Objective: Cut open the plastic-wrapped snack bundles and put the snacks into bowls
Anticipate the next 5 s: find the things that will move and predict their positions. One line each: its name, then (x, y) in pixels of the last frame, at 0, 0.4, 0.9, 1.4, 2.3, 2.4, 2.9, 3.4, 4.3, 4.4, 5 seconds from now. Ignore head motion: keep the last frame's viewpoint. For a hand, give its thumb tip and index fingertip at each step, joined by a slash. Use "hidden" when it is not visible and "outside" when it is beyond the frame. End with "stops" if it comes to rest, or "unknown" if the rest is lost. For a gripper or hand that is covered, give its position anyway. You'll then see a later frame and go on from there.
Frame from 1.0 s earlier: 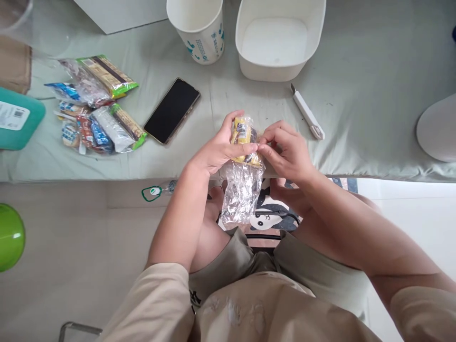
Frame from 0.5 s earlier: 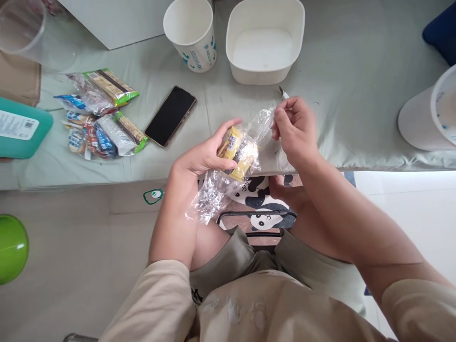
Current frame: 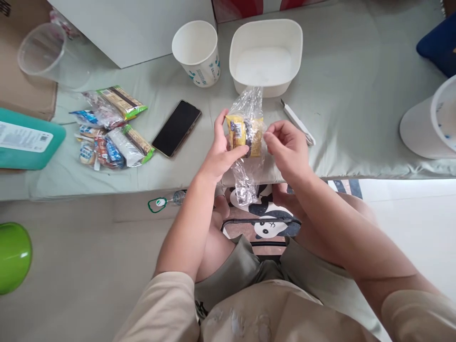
yellow snack packet with black stripe: (244, 134) (245, 131) (259, 132) (259, 141) (289, 47) (279, 27) (264, 54) stops
clear plastic wrap sheet: (247, 157) (256, 139) (246, 127) (228, 109) (212, 138) (213, 138) (236, 142) (252, 142) (222, 158) (219, 162) (218, 163)
left hand: (250, 146)/(228, 109) (254, 140)/(232, 109) (242, 127)/(243, 133) (221, 114)/(223, 122) (195, 123)/(195, 125) (197, 124)/(197, 126) (184, 110)/(206, 113) (189, 121)/(194, 127) (180, 131)/(179, 143) (174, 130)/(175, 144) (189, 161)/(183, 144)
right hand: (261, 134)/(266, 139) (271, 124)/(278, 132) (273, 125)/(271, 121) (257, 137)/(266, 123) (284, 47)/(297, 13) (292, 13)/outside (275, 122)/(280, 130) (312, 112)/(311, 117) (245, 145)/(247, 117) (244, 151)/(240, 130) (247, 150)/(247, 133)

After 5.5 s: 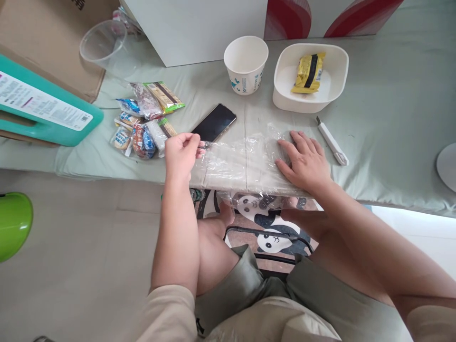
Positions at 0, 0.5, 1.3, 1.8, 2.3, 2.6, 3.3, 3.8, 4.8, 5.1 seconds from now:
clear plastic wrap sheet: (246, 166) (247, 165) (253, 160) (267, 157) (275, 152) (271, 150) (284, 108) (296, 142) (259, 173) (277, 143)
left hand: (197, 137)/(200, 141) (211, 145)/(214, 142) (216, 144)/(202, 116) (223, 136)/(205, 121) (232, 145)/(233, 129) (228, 139)/(223, 123) (221, 124)/(218, 127) (222, 99)/(210, 117) (258, 132)/(239, 137) (261, 122)/(261, 137)
right hand: (277, 159)/(278, 142) (277, 158)/(278, 143) (299, 145)/(298, 132) (314, 139)/(324, 123) (310, 145)/(322, 121) (327, 138)/(343, 109) (346, 137)/(346, 140) (369, 126)/(368, 131) (266, 182)/(270, 179) (283, 140)/(289, 148)

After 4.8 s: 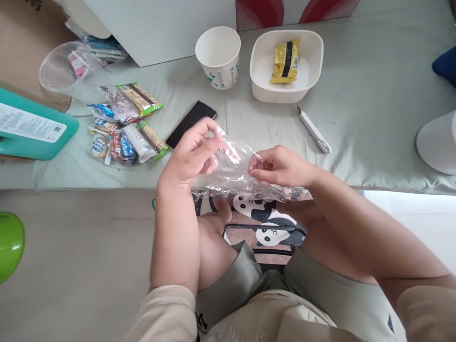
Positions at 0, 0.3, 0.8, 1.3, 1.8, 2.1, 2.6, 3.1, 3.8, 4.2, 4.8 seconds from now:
clear plastic wrap sheet: (239, 171) (256, 138) (265, 144) (271, 126) (279, 126) (253, 148) (255, 148) (253, 152) (258, 179) (270, 136) (266, 145)
left hand: (229, 128)/(214, 136) (235, 118)/(241, 133) (256, 146)/(247, 133) (247, 137)/(235, 123) (263, 146)/(209, 71) (222, 116)/(209, 98) (240, 131)/(222, 115) (235, 142)/(224, 128) (266, 165)/(262, 162) (214, 98)/(223, 121) (257, 140)/(245, 132)
right hand: (248, 179)/(252, 175) (261, 134)/(269, 142) (280, 131)/(278, 127) (291, 154)/(304, 125) (343, 136)/(341, 97) (284, 132)/(296, 100) (279, 142)/(284, 118) (277, 145)/(269, 149) (275, 168)/(268, 144) (286, 135)/(300, 148) (279, 152)/(278, 153)

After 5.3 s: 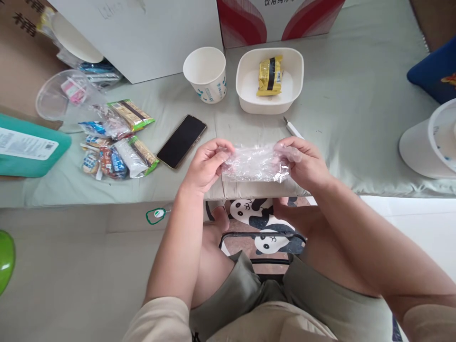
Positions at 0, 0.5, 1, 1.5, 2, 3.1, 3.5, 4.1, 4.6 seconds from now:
clear plastic wrap sheet: (256, 162) (247, 160) (265, 159) (265, 173) (248, 150) hidden hidden hidden hidden
green-edged cracker pack: (141, 156) (141, 156) (141, 156) (141, 156) (141, 156) (141, 156) (140, 160) (174, 126) (239, 152)
clear plastic wrap sheet: (132, 159) (132, 159) (132, 159) (132, 159) (132, 159) (132, 159) (128, 159) (159, 125) (239, 141)
left hand: (235, 156)/(230, 152) (234, 162)/(230, 149) (257, 157)/(257, 152) (250, 151)/(254, 160) (236, 151)/(228, 135) (221, 180)/(224, 186) (217, 186)/(228, 186) (213, 172)/(218, 179) (249, 153)/(242, 138)
right hand: (277, 151)/(274, 151) (265, 170)/(267, 150) (259, 167)/(263, 168) (274, 155)/(265, 167) (252, 154)/(260, 156) (109, 164)/(122, 144) (137, 170)/(126, 141) (162, 120)/(162, 122) (263, 155)/(262, 139)

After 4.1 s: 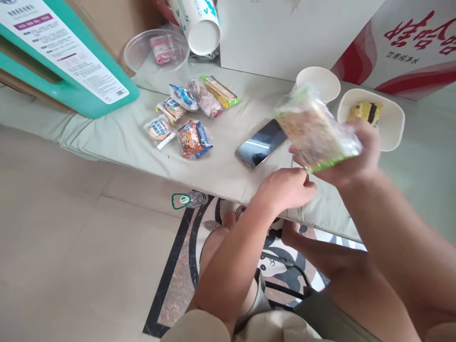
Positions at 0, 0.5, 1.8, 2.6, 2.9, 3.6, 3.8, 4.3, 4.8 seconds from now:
green-edged cracker pack: (317, 131) (337, 176) (346, 163) (339, 163) (349, 176) (327, 202) (345, 207) (350, 190) (353, 198)
clear plastic wrap sheet: (316, 126) (350, 167) (358, 157) (348, 153) (361, 167) (329, 220) (348, 210) (382, 172) (374, 167)
white utility knife: (370, 180) (370, 180) (371, 184) (360, 178) (394, 191) stops
left hand: (308, 185)/(305, 193) (361, 183)/(339, 163) (331, 181)/(338, 167) (333, 151)/(316, 148) (352, 169)/(336, 164) (340, 181)/(335, 170) (375, 197)/(345, 176) (373, 198)/(341, 156) (367, 169)/(344, 175)
right hand: (326, 124)/(297, 122) (354, 186)/(351, 170) (369, 192)/(354, 198) (363, 185)/(358, 178) (349, 196)/(349, 178) (359, 194)/(359, 183) (376, 181)/(374, 187) (394, 180)/(375, 170) (364, 182)/(362, 178)

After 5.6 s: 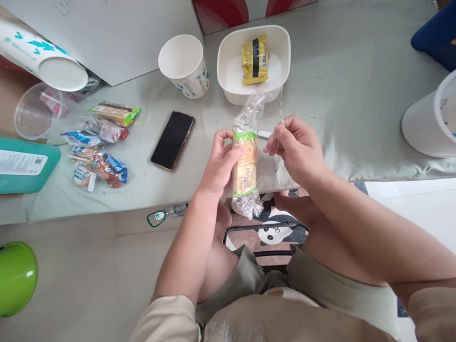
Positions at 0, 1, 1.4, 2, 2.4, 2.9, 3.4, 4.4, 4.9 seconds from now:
green-edged cracker pack: (244, 164) (241, 153) (240, 151) (240, 152) (237, 160) (241, 154) (239, 156) (263, 143) (292, 65)
clear plastic wrap sheet: (252, 128) (258, 156) (266, 154) (263, 139) (249, 141) (234, 176) (229, 172) stops
left hand: (246, 144)/(234, 141) (248, 153)/(246, 145) (247, 162)/(249, 158) (254, 188)/(254, 196) (207, 163)/(208, 166) (210, 147)/(201, 136) (208, 146)/(208, 147) (228, 177)/(228, 146) (222, 183)/(232, 150)
right hand: (268, 124)/(276, 135) (274, 142)/(276, 114) (301, 141)/(286, 132) (263, 160)/(244, 157) (239, 157)/(222, 138) (253, 142)/(240, 124) (229, 166)/(239, 135) (257, 155)/(268, 106) (279, 95)/outside

